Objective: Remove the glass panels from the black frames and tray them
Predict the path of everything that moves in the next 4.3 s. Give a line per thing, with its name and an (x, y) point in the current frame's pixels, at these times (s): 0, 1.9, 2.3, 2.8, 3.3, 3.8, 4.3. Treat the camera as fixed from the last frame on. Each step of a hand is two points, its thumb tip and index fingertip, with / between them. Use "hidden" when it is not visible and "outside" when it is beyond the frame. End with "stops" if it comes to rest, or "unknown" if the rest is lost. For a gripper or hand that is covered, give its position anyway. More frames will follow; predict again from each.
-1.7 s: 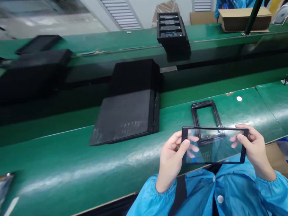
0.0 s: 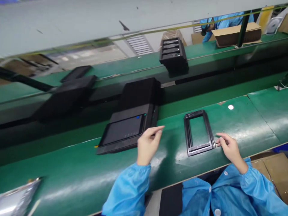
black plastic frame: (198, 132) hidden (200, 131) (222, 138) (226, 140) (230, 144) (231, 150)
glass touch panel: hidden (278, 113) (274, 120) (268, 144) (237, 154) (235, 151) (233, 151)
black plastic frame: hidden (199, 130) (195, 135) (193, 135) (191, 134) stops
right hand: (220, 138)/(216, 136) (234, 131)/(228, 129) (263, 129)/(266, 121) (277, 151)/(274, 143) (247, 149)/(249, 135) (246, 150)/(250, 135) (243, 151)/(247, 134)

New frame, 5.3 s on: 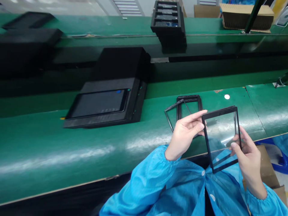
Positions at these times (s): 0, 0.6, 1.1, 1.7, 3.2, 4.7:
black plastic frame: (221, 139) (221, 138) (222, 145) (220, 147) (214, 145) (209, 141)
glass touch panel: (222, 140) (221, 138) (223, 145) (221, 147) (214, 145) (209, 141)
left hand: (207, 124)/(206, 112) (206, 123)/(205, 111) (208, 130)/(208, 119) (213, 140)/(220, 125) (209, 134)/(213, 131) (190, 126)/(188, 120)
right hand: (233, 142)/(239, 127) (231, 142)/(238, 127) (243, 133)/(247, 118) (223, 130)/(221, 125) (224, 133)/(219, 128) (236, 130)/(232, 126)

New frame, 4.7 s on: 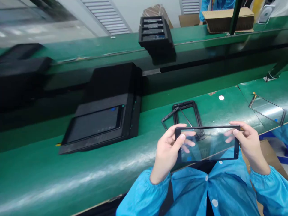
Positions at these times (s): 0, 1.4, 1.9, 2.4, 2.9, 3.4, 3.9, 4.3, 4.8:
black plastic frame: (207, 144) (101, 91) (102, 95) stops
glass touch panel: (207, 144) (101, 91) (102, 95) stops
black plastic frame: (178, 125) (178, 125) (179, 131) (173, 137) (199, 139) (205, 141) (206, 144) (210, 142) (212, 154)
glass touch panel: (267, 110) hidden hidden (245, 131) (219, 149) (216, 143) (214, 142) (211, 142) (212, 154)
left hand: (187, 132)/(185, 127) (56, 87)/(53, 89) (163, 122)/(163, 115) (161, 122)/(161, 116) (187, 132)/(187, 120) (192, 133)/(193, 122) (191, 131)/(192, 120) (192, 131)/(192, 120) (195, 141)/(196, 131)

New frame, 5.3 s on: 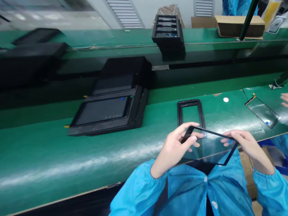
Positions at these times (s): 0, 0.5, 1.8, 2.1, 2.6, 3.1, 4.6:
black plastic frame: (209, 146) (211, 145) (216, 154) (219, 153) (220, 145) (220, 151) (112, 58)
glass touch panel: (209, 146) (216, 142) (218, 152) (224, 150) (223, 143) (221, 150) (112, 58)
left hand: (198, 136)/(200, 125) (195, 133)/(189, 126) (210, 134)/(211, 130) (212, 140)/(213, 126) (202, 133)/(199, 127) (216, 139)/(220, 136) (120, 64)/(116, 63)
right hand: (229, 131)/(222, 136) (240, 127)/(234, 139) (236, 128)/(226, 139) (228, 132)/(223, 145) (247, 134)/(239, 131) (234, 137)/(232, 136) (215, 127)/(213, 128)

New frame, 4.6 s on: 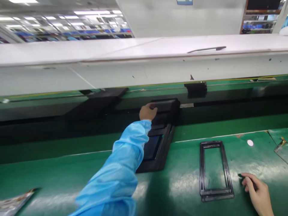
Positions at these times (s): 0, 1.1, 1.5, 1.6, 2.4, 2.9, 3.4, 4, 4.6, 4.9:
black plastic frame: (216, 170) (241, 189) (257, 195) (258, 197) (265, 213) (262, 208) outside outside outside outside
glass touch panel: (283, 152) outside outside outside outside outside outside outside outside outside
left hand: (163, 108)/(161, 107) (232, 172)/(227, 156) (246, 189)/(241, 170) (247, 191)/(242, 172) (247, 192)/(240, 169) (247, 190)/(239, 169) (253, 206)/(243, 179) (245, 192)/(237, 178) (237, 192)/(228, 179) (254, 201)/(257, 193)
right hand: (245, 178)/(241, 177) outside outside/(283, 193) outside/(282, 194) outside/(279, 191) outside/(280, 192) outside/(284, 196) outside/(286, 209) outside outside/(284, 209)

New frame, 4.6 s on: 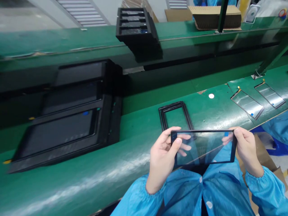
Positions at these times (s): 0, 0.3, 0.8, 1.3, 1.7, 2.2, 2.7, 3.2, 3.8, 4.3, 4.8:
black plastic frame: (203, 148) (204, 154) (202, 160) (206, 158) (212, 156) (207, 147) (195, 162) outside (9, 142) (23, 139) (23, 139)
glass touch panel: (203, 148) (204, 154) (202, 160) (206, 158) (212, 156) (207, 147) (195, 162) outside (9, 142) (23, 139) (23, 139)
black plastic frame: (176, 122) (176, 122) (176, 122) (176, 122) (176, 122) (176, 122) (176, 122) (176, 122) (176, 122) (176, 124) (181, 128)
glass touch panel: (247, 104) (247, 104) (247, 104) (247, 104) (247, 104) (247, 104) (247, 104) (247, 104) (247, 104) (240, 114) (234, 131)
left hand: (181, 136)/(178, 130) (197, 138)/(202, 132) (207, 141)/(214, 135) (199, 137)/(202, 129) (204, 148)/(206, 128) (187, 134)/(186, 128) (199, 141)/(203, 135) (99, 143)/(105, 128) (74, 140)/(83, 124) (162, 107)/(160, 107) (164, 119)/(164, 108)
right hand: (233, 128)/(227, 132) (224, 138)/(222, 135) (216, 140)/(209, 131) (225, 126)/(217, 136) (211, 136)/(208, 144) (233, 131)/(228, 126) (216, 137)/(215, 133) (197, 130)/(197, 121) (214, 129)/(212, 126) (233, 124)/(235, 114) (243, 135)/(245, 127)

